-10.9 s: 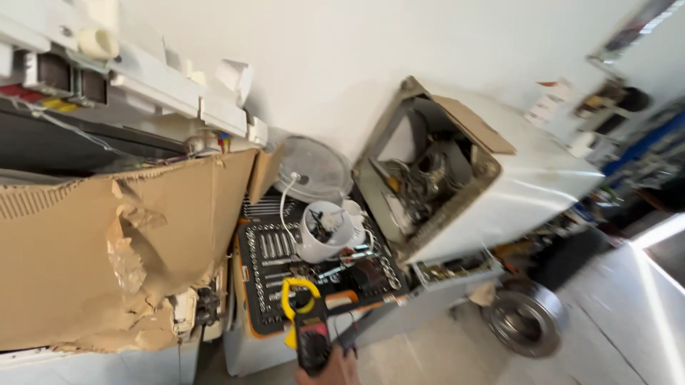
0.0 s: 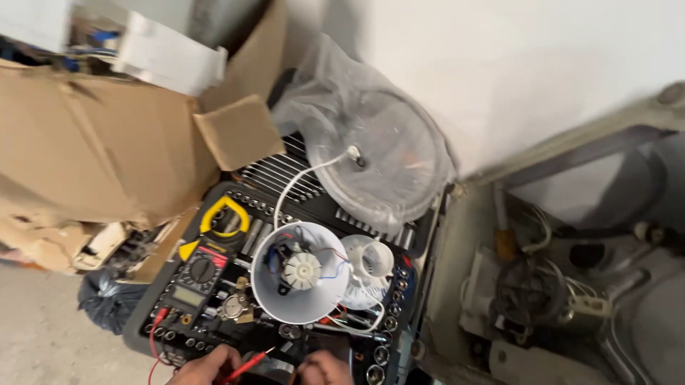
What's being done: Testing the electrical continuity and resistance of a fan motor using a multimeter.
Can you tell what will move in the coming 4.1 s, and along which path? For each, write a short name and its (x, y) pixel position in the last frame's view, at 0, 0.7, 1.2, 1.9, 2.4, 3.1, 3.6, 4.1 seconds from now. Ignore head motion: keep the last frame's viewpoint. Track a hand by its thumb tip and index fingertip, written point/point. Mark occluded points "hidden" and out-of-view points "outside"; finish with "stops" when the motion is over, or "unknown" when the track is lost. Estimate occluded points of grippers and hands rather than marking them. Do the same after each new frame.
blue jumper wire with red alligator clips: hidden (402, 338) (391, 273) (393, 231) (346, 222) (343, 234) (350, 236) (338, 231)
red test probe with lead: (246, 367) (325, 323) (295, 334) (295, 334) hidden hidden hidden hidden
fan motor in white housing: (301, 273) (301, 273) (301, 273) (310, 275) (316, 276) (320, 275) (324, 274) (320, 278)
left hand: (240, 381)/(244, 363) (321, 374)/(329, 317) (262, 362)/(272, 328) (289, 238)/(308, 233) (297, 238)/(308, 234) (301, 238)/(313, 230) (298, 241)/(300, 239) (298, 245)/(300, 243)
right hand: (329, 364)/(326, 361) (393, 332)/(392, 316) (381, 277)/(389, 270) (399, 237)/(393, 220) (339, 230)/(338, 219) (333, 243)/(338, 229) (342, 244)/(347, 229) (329, 237)/(335, 224)

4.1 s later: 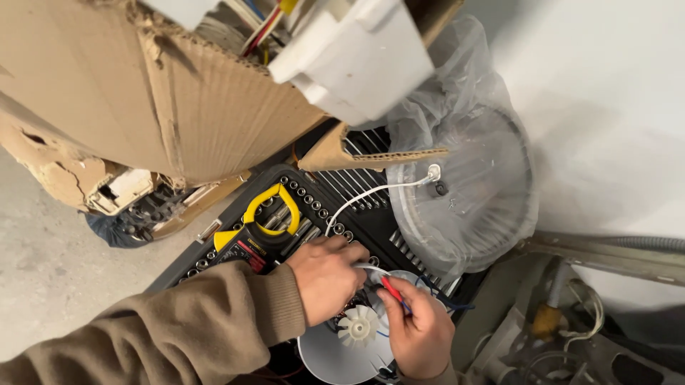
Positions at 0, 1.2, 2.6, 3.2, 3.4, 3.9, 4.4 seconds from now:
blue jumper wire with red alligator clips: (394, 291) (393, 305) (395, 282) (398, 281) (398, 280) (402, 310) (405, 314)
fan motor in white housing: (354, 326) (360, 327) (371, 319) (373, 317) (371, 317) (362, 323) (342, 304)
left hand: (347, 293)/(348, 289) (361, 296)/(371, 283) (362, 281)/(369, 269) (362, 280)/(366, 269) (363, 281)/(368, 269) (364, 293)/(375, 282) (359, 291)/(361, 286)
right hand: (382, 293)/(393, 281) (386, 299)/(390, 291) (382, 281)/(389, 271) (385, 281)/(390, 268) (383, 283)/(392, 268) (399, 314)/(408, 301) (402, 319)/(408, 304)

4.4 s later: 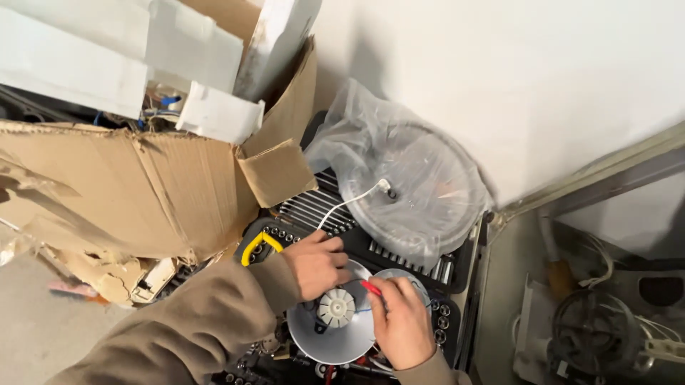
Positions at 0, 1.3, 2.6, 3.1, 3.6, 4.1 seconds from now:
blue jumper wire with red alligator clips: (372, 289) (355, 287) (324, 274) (320, 275) (322, 277) (320, 283)
left hand: (332, 283)/(335, 279) (310, 276)/(319, 266) (316, 260)/(314, 260) (313, 263)/(311, 264) (316, 268)/(314, 269) (314, 269)/(319, 265)
right hand: (371, 294)/(373, 279) (348, 290)/(353, 281) (322, 282)/(329, 281) (317, 283)/(324, 284) (316, 286)/(324, 290) (313, 286)/(323, 271)

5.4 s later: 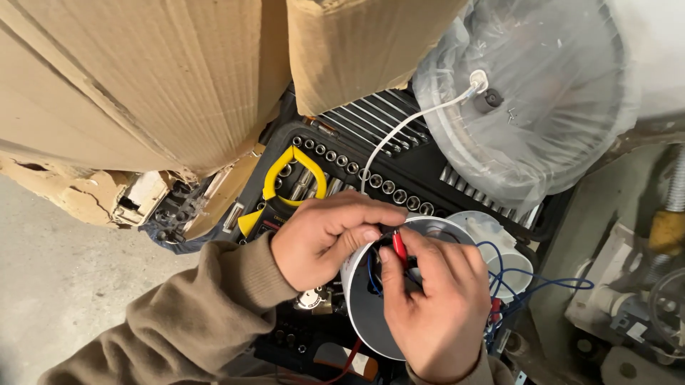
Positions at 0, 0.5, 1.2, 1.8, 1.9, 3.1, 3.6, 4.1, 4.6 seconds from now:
blue jumper wire with red alligator clips: (400, 248) (403, 242) (400, 234) (403, 239) (403, 239) (400, 230) (401, 241) stops
right hand: (386, 251)/(404, 232) (389, 244)/(405, 237) (390, 238)/(404, 226) (391, 241)/(407, 231) (392, 242)/(407, 231) (393, 239)/(405, 225) (392, 244)/(406, 232) (389, 241)/(406, 231) (392, 236)/(404, 227)

